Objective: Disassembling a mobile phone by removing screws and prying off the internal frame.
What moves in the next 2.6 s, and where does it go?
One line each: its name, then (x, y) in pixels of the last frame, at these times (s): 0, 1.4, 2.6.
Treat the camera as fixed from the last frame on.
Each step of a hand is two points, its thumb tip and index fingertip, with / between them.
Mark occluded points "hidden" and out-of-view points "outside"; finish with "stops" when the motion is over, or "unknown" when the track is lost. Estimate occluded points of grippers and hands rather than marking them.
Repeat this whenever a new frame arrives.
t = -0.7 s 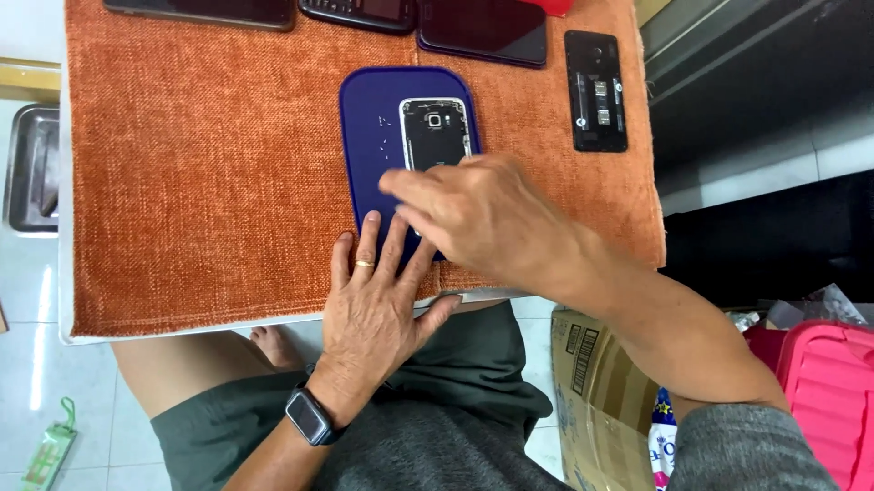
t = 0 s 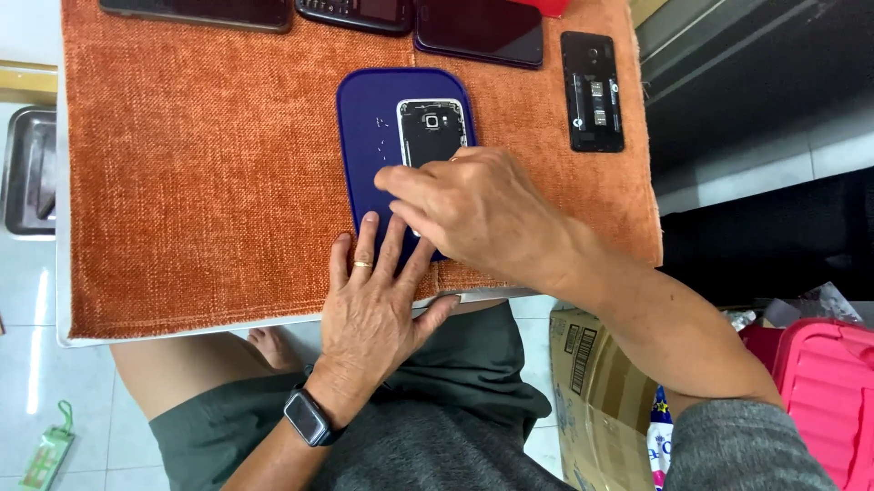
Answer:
right hand: (394, 199)/(385, 183) (406, 208)/(380, 174) (434, 126)/(442, 79)

